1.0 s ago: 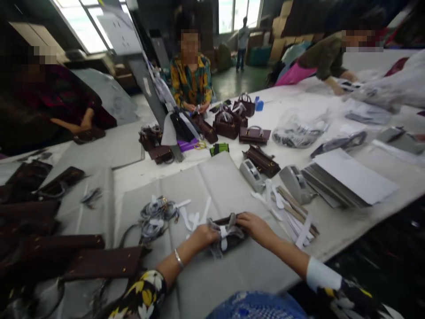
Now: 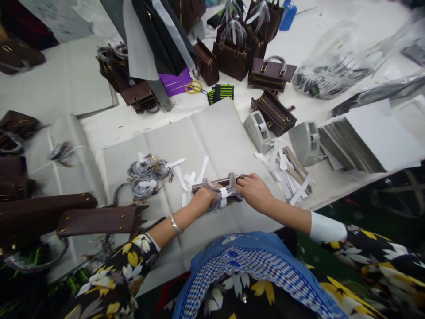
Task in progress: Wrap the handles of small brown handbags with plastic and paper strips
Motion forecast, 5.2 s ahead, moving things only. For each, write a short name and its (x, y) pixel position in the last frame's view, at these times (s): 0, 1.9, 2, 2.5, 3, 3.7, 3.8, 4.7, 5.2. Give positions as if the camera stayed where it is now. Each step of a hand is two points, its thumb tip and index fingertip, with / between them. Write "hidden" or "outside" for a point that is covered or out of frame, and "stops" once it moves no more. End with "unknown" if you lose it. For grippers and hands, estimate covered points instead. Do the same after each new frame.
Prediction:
small brown handbag with wrapped handles: (220, 192) (222, 192) (220, 192) (215, 202) (211, 201) (211, 208) (215, 211) (210, 211) (215, 216)
left hand: (218, 195)/(224, 194) (220, 192)/(219, 191) (217, 193)/(217, 194) (212, 205)/(212, 202) (213, 203)/(211, 202) (210, 208)/(211, 203) (209, 213)/(214, 207) (228, 225)/(193, 212) (212, 216)/(199, 200)
right hand: (240, 189)/(236, 190) (231, 195)/(224, 192) (235, 196)/(226, 192) (225, 197)/(226, 195) (218, 193)/(219, 191) (226, 204)/(227, 204) (232, 212)/(233, 211) (217, 205)/(212, 197) (230, 196)/(219, 193)

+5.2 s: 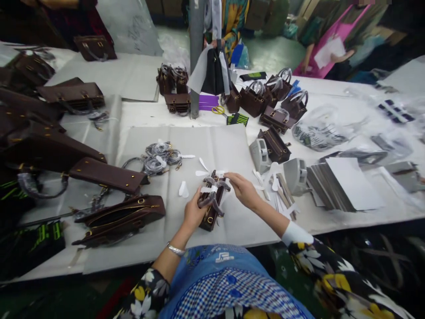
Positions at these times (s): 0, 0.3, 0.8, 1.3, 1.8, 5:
small brown handbag with wrapped handles: (212, 200) (218, 207) (218, 211) (217, 210) (217, 212) hidden
left hand: (209, 202)/(201, 186) (209, 202)/(211, 182) (211, 204)/(211, 185) (214, 209)/(213, 188) (209, 208)/(214, 197) unknown
right hand: (231, 183)/(223, 179) (223, 192)/(221, 196) (225, 202)/(221, 202) unknown

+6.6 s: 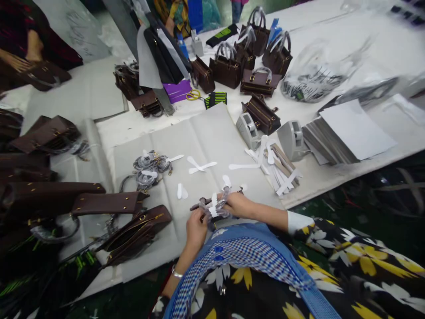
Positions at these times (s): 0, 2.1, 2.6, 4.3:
small brown handbag with wrapped handles: (216, 206) (208, 202) (209, 212) (201, 222)
left hand: (207, 215)/(210, 213) (200, 198)/(203, 189) (191, 206)/(194, 206) (198, 221)/(204, 212)

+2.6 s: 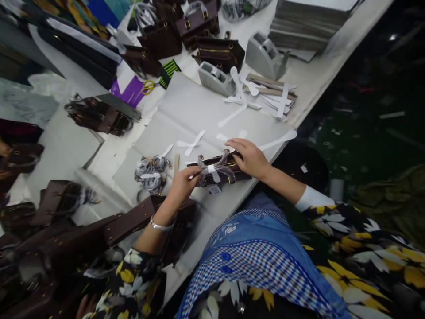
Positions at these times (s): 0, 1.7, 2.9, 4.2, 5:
small brown handbag with wrapped handles: (218, 169) (218, 183) (219, 180) (217, 177) (214, 179)
left hand: (198, 174)/(201, 174) (215, 186)/(216, 175) (218, 186)/(218, 180) (212, 184)/(212, 182) (212, 183)/(212, 182)
right hand: (236, 156)/(224, 148) (225, 190)/(221, 187) (219, 190)/(222, 194) (225, 185)/(223, 181) (222, 193)/(214, 185)

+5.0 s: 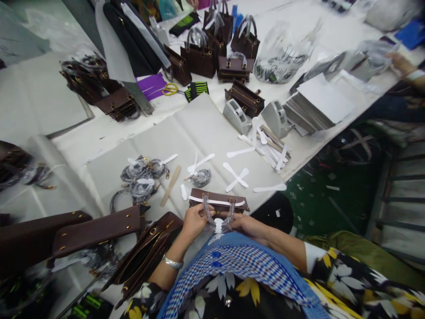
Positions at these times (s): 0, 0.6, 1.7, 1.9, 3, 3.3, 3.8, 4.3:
small brown handbag with wrapped handles: (218, 209) (216, 205) (214, 201) (213, 200) (210, 200) (209, 200) (211, 199) (214, 200)
left hand: (214, 212)/(213, 210) (217, 211)/(214, 209) (183, 204)/(184, 202) (192, 206)/(195, 201) (190, 201)/(191, 201) (190, 201)/(188, 202) (188, 200)/(186, 200) (209, 207)/(206, 204)
right hand: (226, 227)/(217, 215) (219, 220)/(213, 220) (221, 208)/(216, 205) (226, 203)/(222, 205) (226, 204)/(220, 192) (226, 204)/(219, 194) stops

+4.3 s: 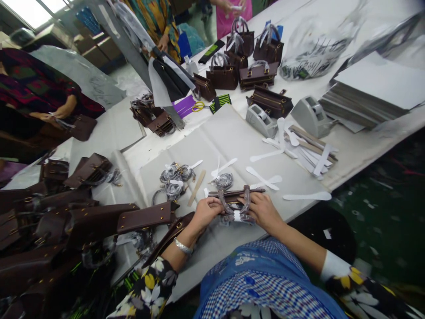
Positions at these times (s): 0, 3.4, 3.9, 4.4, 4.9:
small brown handbag with wrapped handles: (236, 204) (292, 81) stops
small brown handbag with wrapped handles: (222, 75) (222, 75) (221, 75) (218, 56) (237, 174)
right hand: (245, 209)/(238, 198) (236, 63)/(235, 58) (219, 56)/(221, 59) (227, 36)/(225, 42) (255, 187)/(257, 193)

